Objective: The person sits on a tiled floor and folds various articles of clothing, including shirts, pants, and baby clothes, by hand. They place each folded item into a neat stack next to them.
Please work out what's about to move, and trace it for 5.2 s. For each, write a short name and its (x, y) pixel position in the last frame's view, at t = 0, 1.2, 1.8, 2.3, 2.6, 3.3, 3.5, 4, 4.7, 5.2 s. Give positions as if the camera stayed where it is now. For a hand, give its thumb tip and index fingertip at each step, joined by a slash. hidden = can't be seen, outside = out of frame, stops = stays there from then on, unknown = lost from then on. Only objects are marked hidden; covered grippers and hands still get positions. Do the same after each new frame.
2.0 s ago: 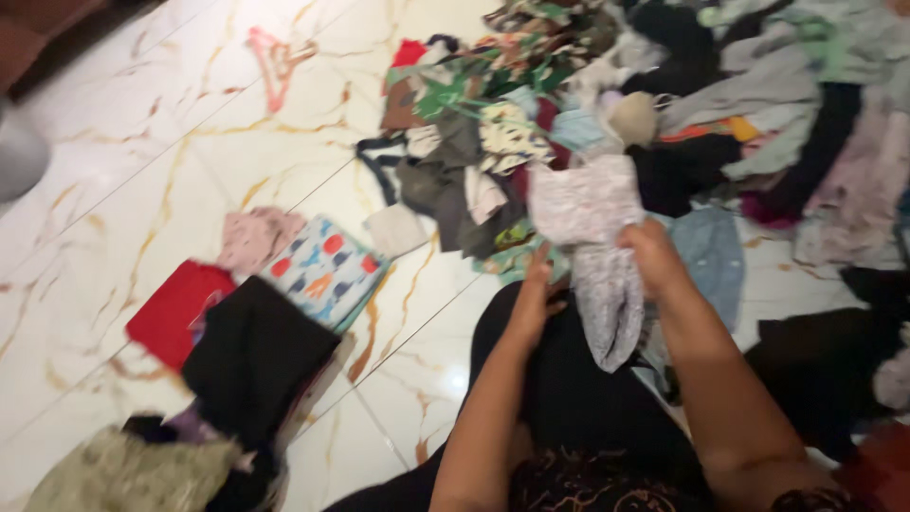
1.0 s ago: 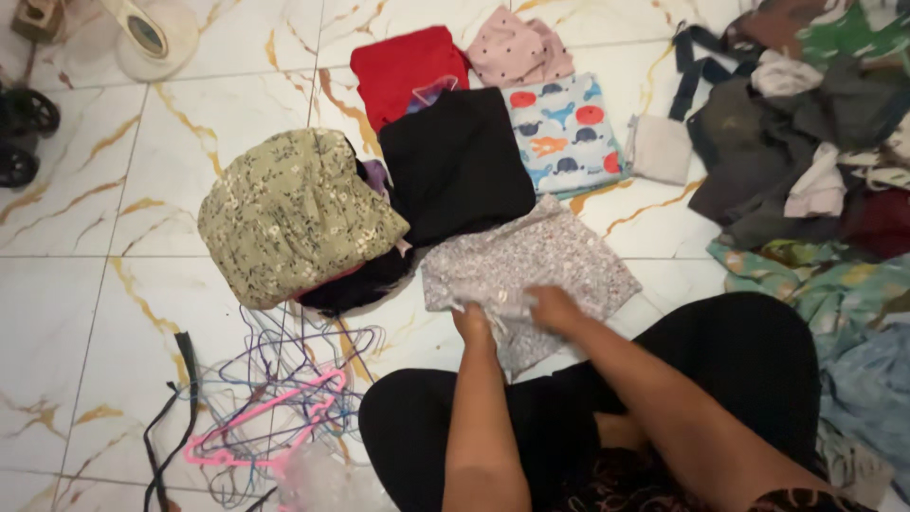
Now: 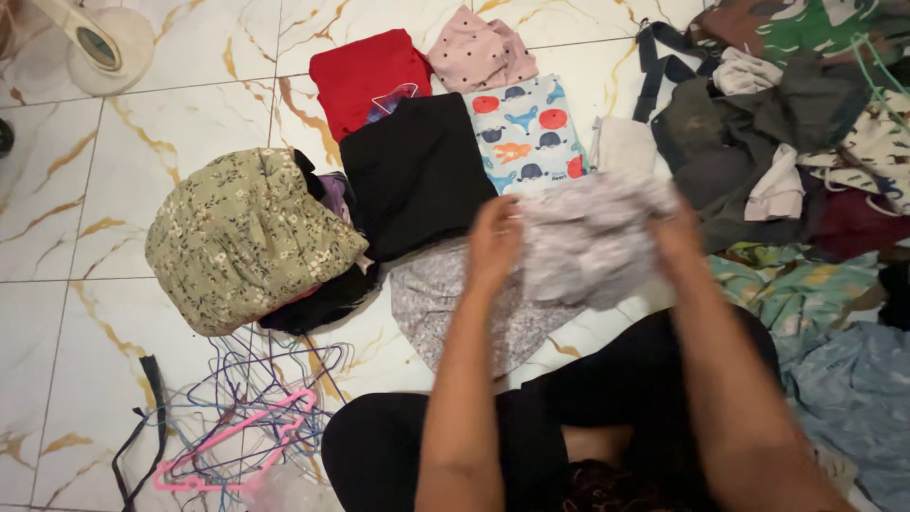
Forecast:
pale floral garment: (547, 263) (547, 278) (548, 277) (542, 271) (546, 271) (548, 272) (549, 269) (550, 267) (573, 265) (610, 249)
left hand: (513, 230)/(510, 209) (439, 311)/(416, 306) (502, 297)/(497, 290) (435, 287)/(450, 289) (436, 276)/(428, 266) (427, 302)/(423, 317) (412, 298)/(394, 299) (422, 316)/(424, 314) (438, 314)/(427, 303) (567, 264)/(562, 244)
right hand: (647, 227)/(651, 194) (627, 239)/(645, 228) (635, 232)/(644, 234) (542, 291)/(539, 273) (581, 286)/(562, 255) (558, 299)/(563, 293) (509, 292)/(509, 286) (480, 284)/(463, 251) (453, 324)/(467, 274) (600, 240)/(564, 247)

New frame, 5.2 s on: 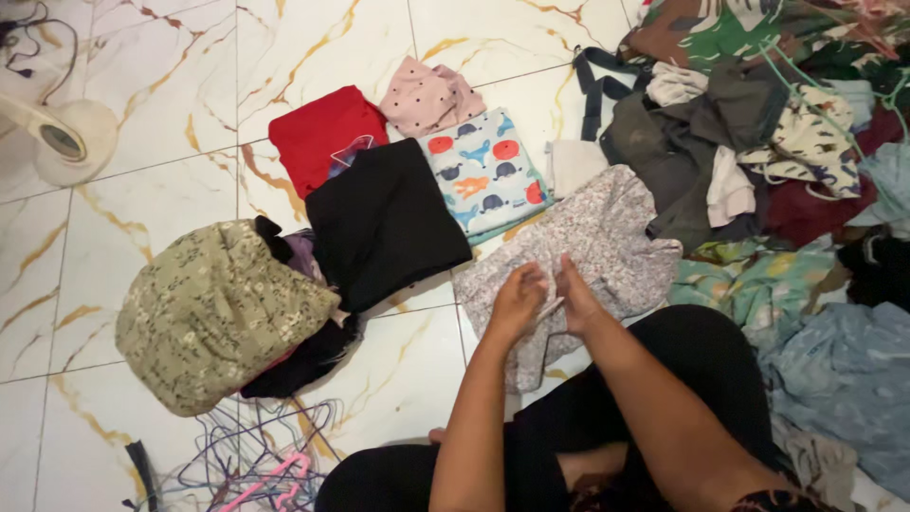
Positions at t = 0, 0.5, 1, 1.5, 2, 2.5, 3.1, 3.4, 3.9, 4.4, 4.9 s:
pale floral garment: (576, 263) (567, 269) (550, 274) (538, 270) (547, 279) (515, 262) (487, 320) (486, 317) (485, 315) (484, 313) (389, 201)
left hand: (535, 284)/(528, 265) (502, 313)/(467, 296) (475, 322)/(458, 310) (580, 294)/(560, 254) (524, 297)/(511, 292) (530, 321)/(553, 286) (457, 337)/(424, 338) (437, 320)/(436, 324) (451, 330)/(426, 345) (443, 313)/(424, 293) (387, 195)/(353, 152)
right hand: (564, 255)/(533, 266) (560, 274)/(567, 235) (495, 332)/(503, 289) (553, 263)/(542, 268) (569, 271)/(594, 234) (580, 242)/(538, 238) (532, 298)/(539, 291) (524, 291)/(545, 269) (523, 284)/(547, 269) (525, 320)/(513, 308) (406, 243)/(397, 250)

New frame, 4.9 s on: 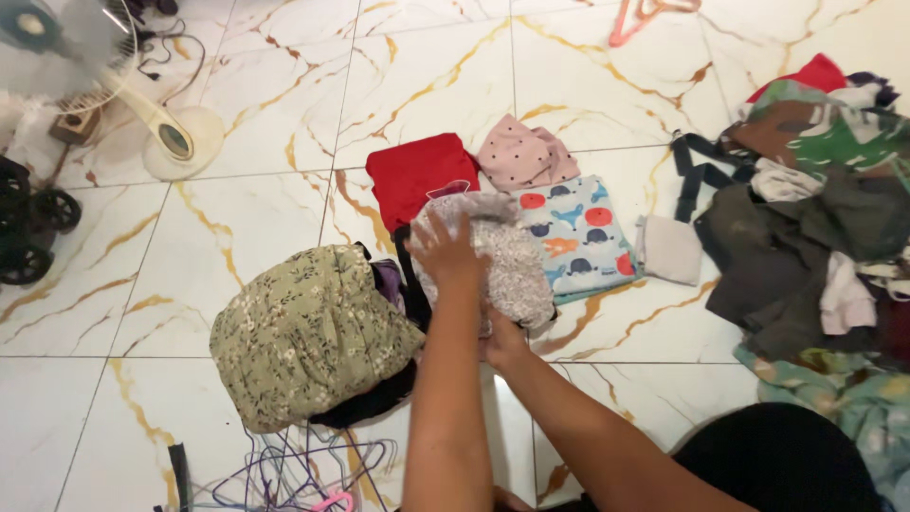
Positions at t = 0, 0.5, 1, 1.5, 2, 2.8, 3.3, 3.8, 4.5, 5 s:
pale floral garment: (491, 263) (477, 244) (495, 273) (495, 273) (495, 273) (495, 273) (495, 273) (495, 273) (495, 273) hidden
light blue patterned garment: outside outside outside outside outside (721, 438) (576, 420) (601, 423) (472, 207) (477, 255)
left hand: (488, 256)/(462, 209) (512, 296)/(469, 255) (641, 349)/(605, 292) outside outside/(846, 503) (630, 366)/(687, 347) (510, 392)/(553, 363) (546, 409)/(574, 419) (406, 265)/(363, 210) (452, 322)/(441, 317)
right hand: (485, 302)/(472, 307) (520, 312)/(537, 298) (633, 354)/(635, 330) (881, 475)/(902, 465) outside outside (628, 403)/(605, 379) (627, 426)/(619, 411) (534, 174)/(523, 157) (538, 276)/(545, 268)

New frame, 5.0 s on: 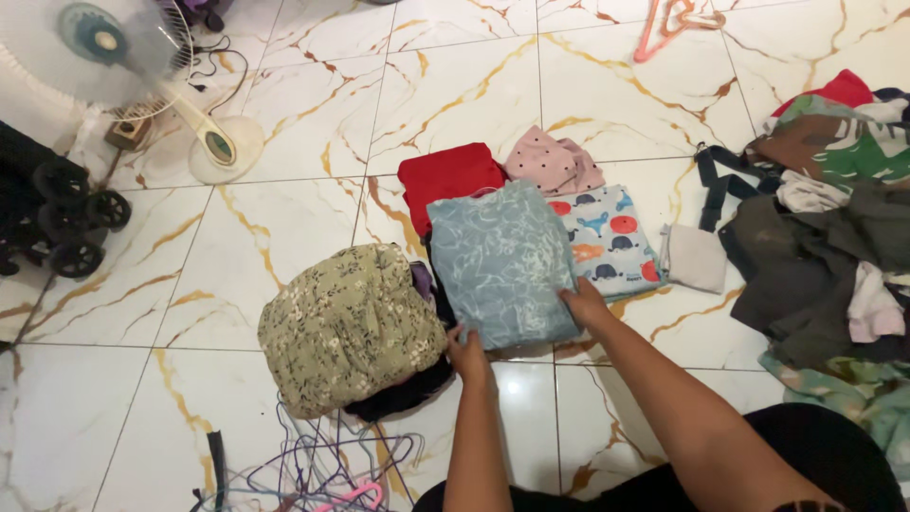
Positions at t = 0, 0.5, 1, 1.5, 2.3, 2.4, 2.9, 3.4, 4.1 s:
light blue patterned garment: (502, 266) (497, 263) (533, 271) stops
left hand: (475, 332)/(463, 326) (544, 341)/(517, 299) (734, 387)/(706, 328) outside/(861, 503) outside/(855, 501) outside/(896, 496) outside outside (757, 330)/(769, 331)
right hand: (560, 288)/(567, 281) (517, 313)/(510, 274) (760, 384)/(764, 365) outside outside outside outside outside (794, 372)/(812, 341)

